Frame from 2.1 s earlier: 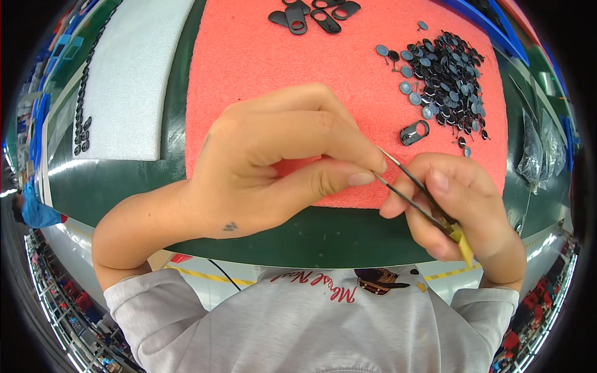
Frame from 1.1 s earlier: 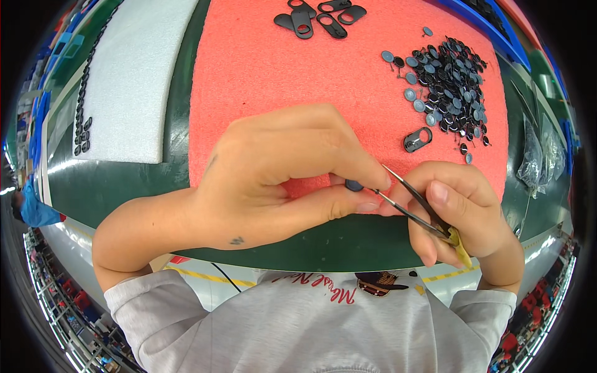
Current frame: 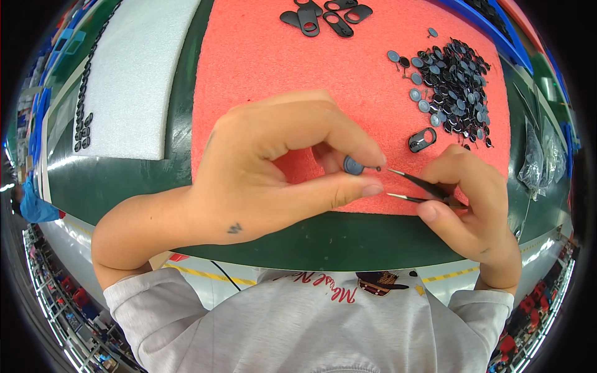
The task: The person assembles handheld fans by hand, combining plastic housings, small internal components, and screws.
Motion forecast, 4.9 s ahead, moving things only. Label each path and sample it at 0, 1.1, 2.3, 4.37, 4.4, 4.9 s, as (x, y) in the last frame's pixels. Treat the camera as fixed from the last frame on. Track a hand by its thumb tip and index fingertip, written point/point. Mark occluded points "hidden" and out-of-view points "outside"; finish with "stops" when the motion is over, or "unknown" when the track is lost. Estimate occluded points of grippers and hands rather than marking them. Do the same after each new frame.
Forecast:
black tweezers with yellow tape: (442, 195) (427, 168) (412, 160) (423, 161) (423, 162) (430, 164)
blue-gray round button with stem: (354, 166) (398, 186) hidden hidden hidden hidden
black oval plastic housing: hidden (341, 137) (364, 197) (375, 197) (376, 198) hidden
left hand: (342, 192)/(355, 163) (341, 198)/(344, 183) (336, 217)/(349, 183) (324, 219)/(341, 199) (323, 218)/(340, 198) unknown
right hand: (412, 209)/(420, 184) (452, 193)/(444, 179) (385, 218)/(393, 208) (389, 223)/(381, 207) (389, 223)/(381, 207) (396, 223)/(387, 208)

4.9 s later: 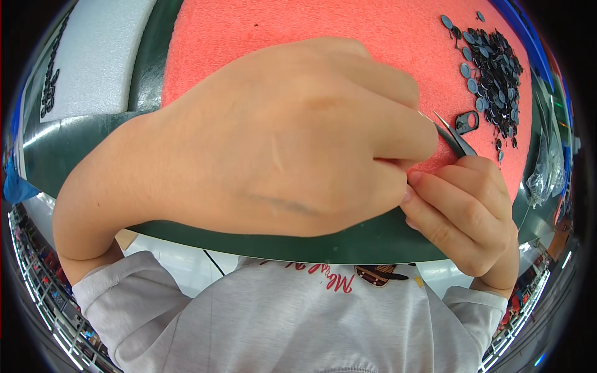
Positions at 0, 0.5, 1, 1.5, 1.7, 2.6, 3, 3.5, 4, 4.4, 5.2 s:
black tweezers with yellow tape: (464, 147) (460, 140) (466, 143) (436, 123) (447, 133) (444, 135) (453, 139) stops
black oval plastic housing: hidden hidden hidden (347, 169) (373, 172) (393, 182) hidden hidden hidden hidden (378, 158)
right hand: (411, 209)/(410, 191) (417, 213)/(410, 191) (420, 230)/(412, 197) (384, 197)/(373, 175) (396, 198)/(397, 179) (415, 211)/(408, 197) (412, 214)/(404, 196) (413, 219)/(407, 194) (408, 213)/(405, 194) (403, 213)/(399, 188) (399, 221)/(400, 193)

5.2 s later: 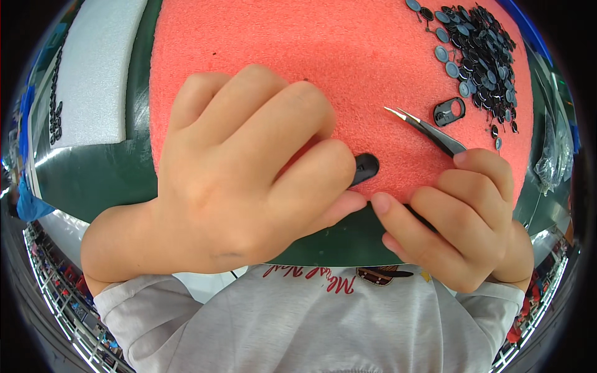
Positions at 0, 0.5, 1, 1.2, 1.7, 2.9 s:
black tweezers with yellow tape: (443, 142) (439, 138) (436, 131) (437, 128) (425, 127) (441, 128)
blue-gray round button with stem: hidden (360, 194) (357, 197) (368, 194) hidden (389, 161)
black oval plastic housing: (364, 168) (361, 170) (355, 184) (362, 183) (359, 194) (375, 168)
left hand: (327, 201)/(322, 160) (316, 215)/(328, 179) (328, 213)/(351, 145) (324, 209)/(344, 151) (324, 198)/(338, 161) (333, 195)/(335, 173)
right hand: (393, 226)/(388, 200) (391, 194)/(382, 182) (400, 196)/(376, 172) (400, 209)/(380, 167) (399, 216)/(371, 179) (406, 209)/(386, 182)

